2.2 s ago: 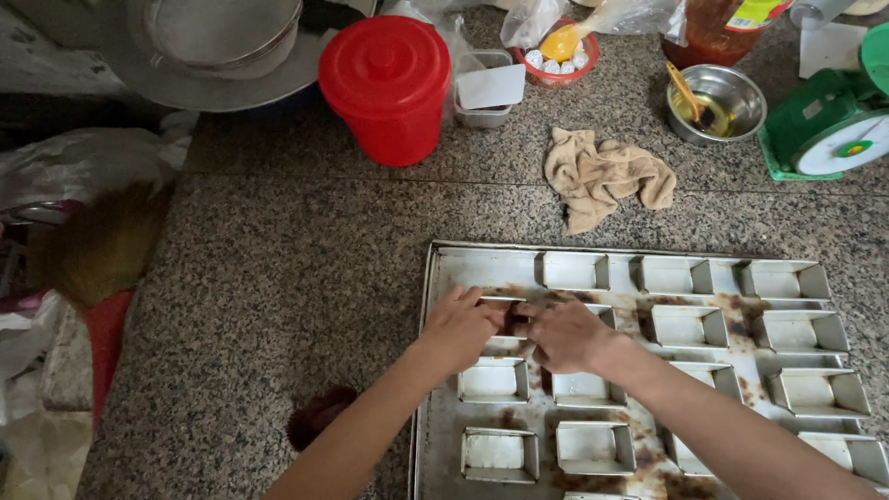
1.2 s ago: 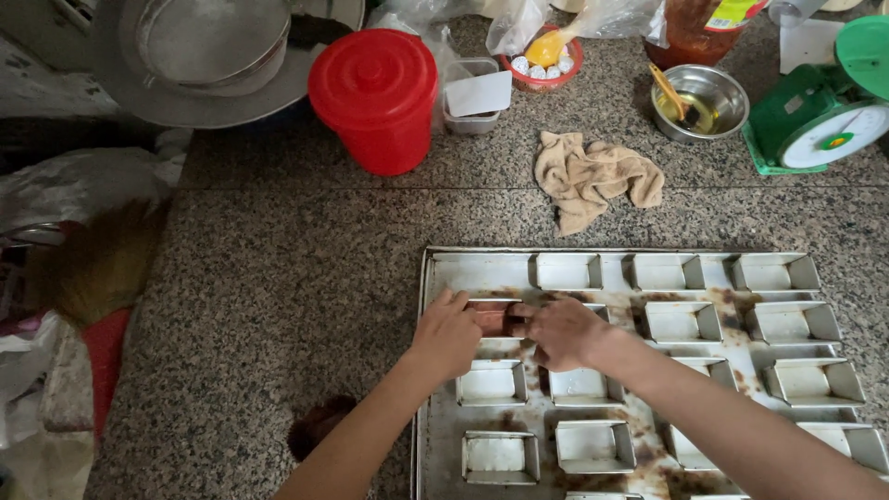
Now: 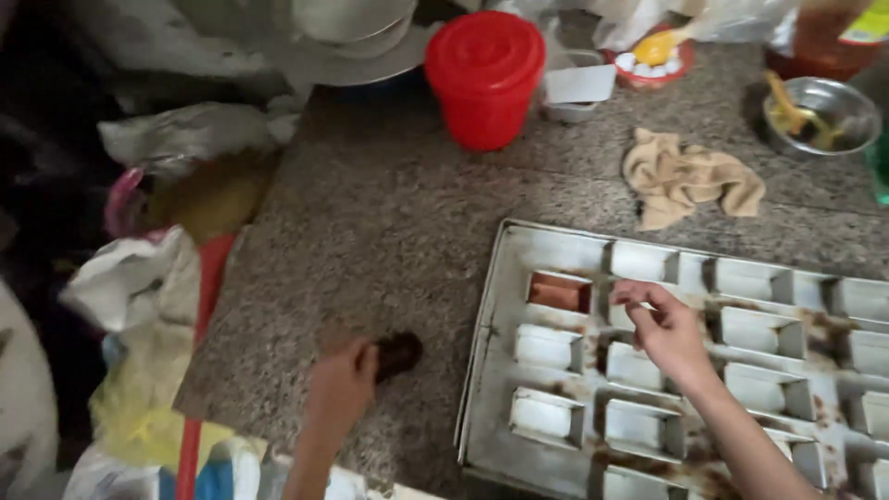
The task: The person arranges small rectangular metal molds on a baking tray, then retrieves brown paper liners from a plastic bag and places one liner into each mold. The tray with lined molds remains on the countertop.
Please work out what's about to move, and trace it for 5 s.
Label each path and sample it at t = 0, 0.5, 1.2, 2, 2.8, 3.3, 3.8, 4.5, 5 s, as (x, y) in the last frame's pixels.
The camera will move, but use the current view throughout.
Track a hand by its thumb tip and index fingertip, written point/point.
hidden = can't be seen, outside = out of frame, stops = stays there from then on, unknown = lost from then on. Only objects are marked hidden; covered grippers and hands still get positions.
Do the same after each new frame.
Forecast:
brown paper liner: hidden (394, 348) (393, 337) (394, 338) (550, 348) (559, 346) (550, 350) stops
left hand: (376, 352)/(377, 347) (404, 366)/(400, 380) (383, 338)/(379, 339) (395, 334)/(397, 336) (546, 384)/(568, 366) (548, 357)/(536, 355) (528, 352)/(513, 365) (528, 355)/(536, 351) (522, 364)/(515, 366)
right hand: (629, 304)/(621, 306) (602, 323)/(586, 309) (599, 326)/(584, 320) (523, 346)/(508, 337) (626, 371)/(610, 350) (600, 382)/(581, 379) (591, 389)/(591, 388) (587, 384)/(595, 390) (580, 387)/(590, 385)

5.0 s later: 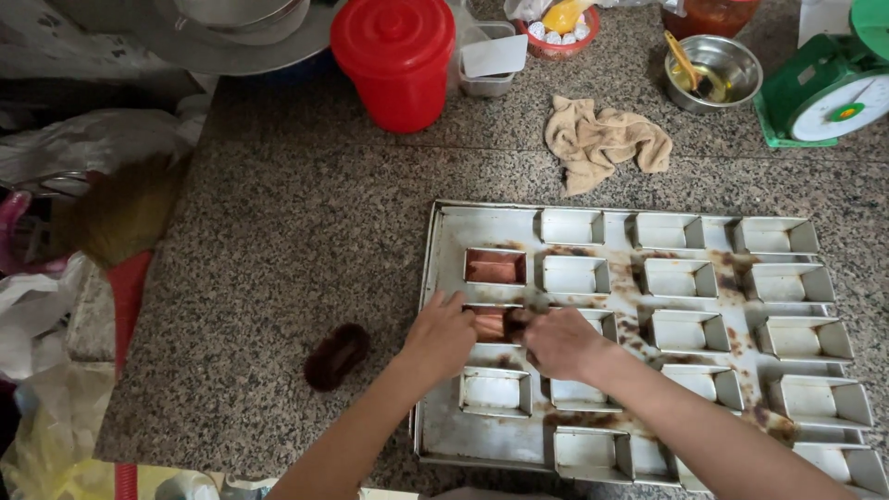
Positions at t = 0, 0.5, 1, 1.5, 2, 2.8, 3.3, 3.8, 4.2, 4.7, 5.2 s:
brown paper liner: hidden hidden hidden hidden hidden hidden hidden hidden (342, 345) (345, 348) (324, 356)
left hand: (466, 341)/(460, 345) (470, 332)/(456, 348) (476, 331)/(469, 345) (482, 332)/(476, 340) (477, 330)/(463, 346) (472, 343)/(462, 346) (476, 349)/(483, 336) (362, 358)/(351, 339) (356, 365)/(357, 366) (351, 362)/(344, 357) (314, 353)/(314, 355)
right hand: (523, 354)/(533, 350) (528, 355)/(536, 350) (525, 350)/(523, 344) (536, 352)/(514, 346) (537, 355)/(524, 339) (530, 359)/(531, 349) (520, 348)/(502, 318) (568, 310)/(543, 300) (571, 319)/(552, 309) (557, 347)/(537, 336) (585, 359)/(562, 346)

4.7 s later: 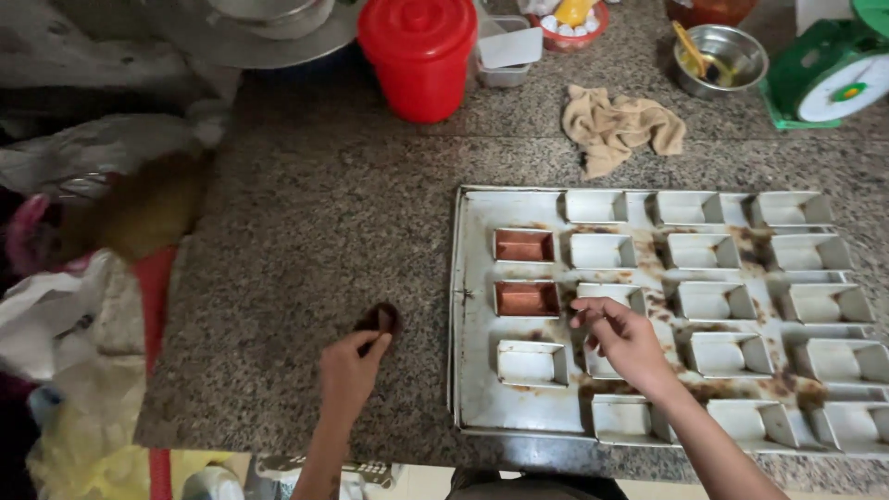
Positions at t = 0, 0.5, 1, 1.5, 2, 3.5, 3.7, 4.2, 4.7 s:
brown paper liner: (379, 326) (357, 328) (516, 346) (528, 356) stops
left hand: (386, 340)/(378, 336) (354, 327)/(352, 331) (534, 389)/(549, 369) (535, 389)/(548, 366) (504, 370)/(506, 382) (516, 362)/(497, 379) (509, 365)/(498, 377) stops
right hand: (592, 315)/(571, 306) (619, 325)/(596, 315) (634, 338)/(612, 328) (611, 377)/(570, 368) (600, 392)/(589, 399) (567, 393)/(574, 393) (571, 388)/(552, 373) (572, 393)/(564, 389) (570, 389)/(563, 380)

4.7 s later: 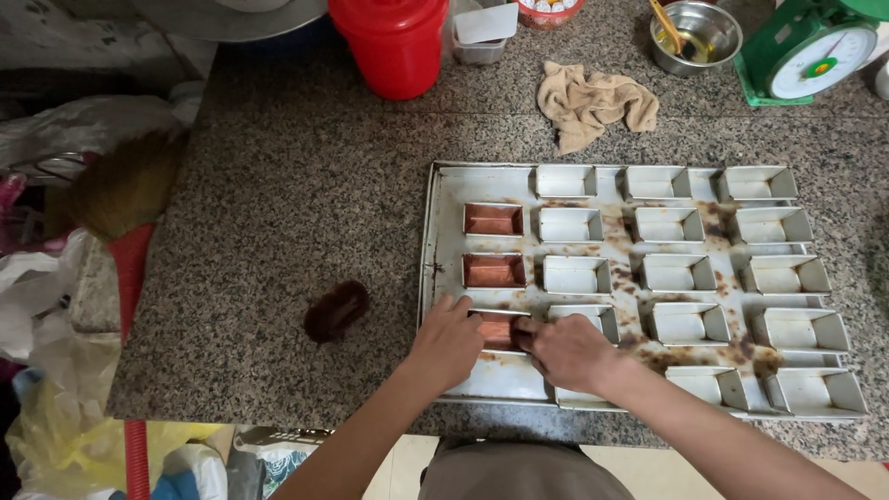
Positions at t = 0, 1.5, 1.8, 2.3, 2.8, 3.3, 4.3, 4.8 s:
brown paper liner: hidden hidden hidden hidden (338, 303) (352, 304) (356, 325) (473, 243)
left hand: (474, 343)/(461, 352) (473, 347)/(465, 355) (474, 352)/(463, 356) (454, 339)/(471, 317) (354, 319)/(350, 305) (362, 318)/(358, 323) (341, 304)/(338, 310) (462, 228)/(455, 233)
right hand: (536, 359)/(531, 352) (542, 366)/(516, 351) (532, 350)/(513, 328) (573, 302)/(540, 286) (537, 293)/(512, 277) (479, 307)/(463, 298) (607, 279)/(583, 274) (633, 244)/(610, 242)

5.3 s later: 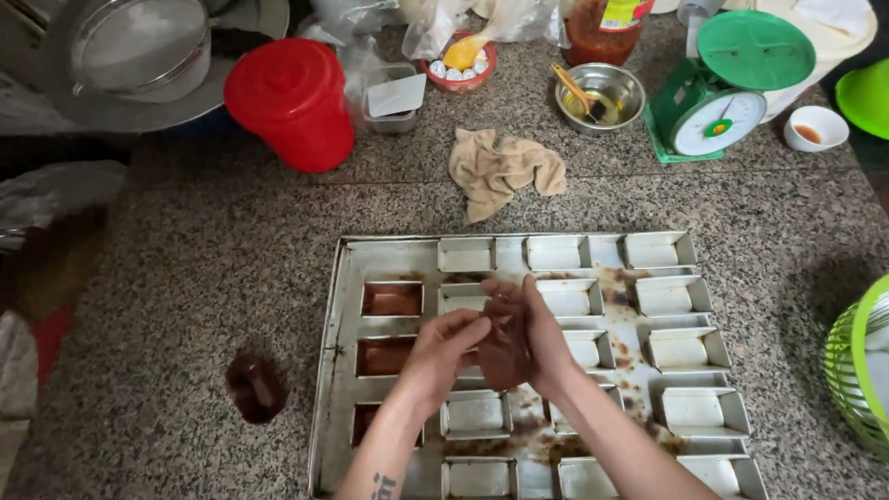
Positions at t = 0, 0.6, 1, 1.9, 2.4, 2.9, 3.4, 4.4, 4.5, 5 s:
brown paper liner: (504, 342) (496, 360) (454, 251) (468, 248) stops
left hand: (488, 322)/(495, 327) (476, 338)/(475, 339) (456, 278)/(458, 273) (437, 262)/(446, 264) (438, 263)/(441, 266) (443, 264)/(442, 270) (439, 261)/(440, 266) (448, 270)/(450, 269) (447, 269)/(450, 269) (442, 269)/(436, 269)
right hand: (528, 275)/(484, 289) (523, 287)/(493, 284) (563, 257)/(543, 255) (510, 257)/(495, 263) (506, 268)/(492, 267) (500, 266)/(492, 267) (511, 275)/(494, 267) (504, 276)/(500, 272) (506, 278)/(496, 272) (509, 280)/(490, 270)

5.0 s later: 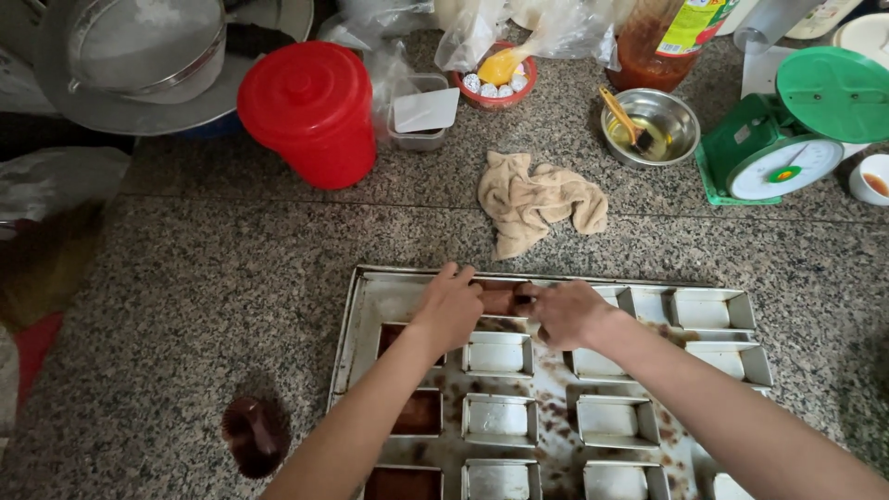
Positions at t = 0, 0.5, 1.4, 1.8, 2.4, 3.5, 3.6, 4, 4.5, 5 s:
brown paper liner: hidden hidden (258, 426) (248, 415) (266, 421) (226, 435) (248, 408) (466, 342) (501, 355) (500, 350)
left hand: (468, 317)/(461, 315) (470, 316)/(466, 313) (230, 433)/(229, 422) (281, 423)/(279, 447) (268, 419)/(263, 438) (199, 438)/(211, 436) (232, 422)/(241, 418) (477, 384)/(480, 377) (508, 383)/(511, 378) (457, 375)/(463, 375)
right hand: (541, 334)/(519, 317) (524, 333)/(507, 290) (579, 342)/(563, 330) (547, 378)/(527, 356) (558, 388)/(539, 367) (544, 392)/(524, 367) (546, 392)/(526, 368) (581, 384)/(562, 365) (557, 375)/(536, 357) (553, 388)/(530, 374)

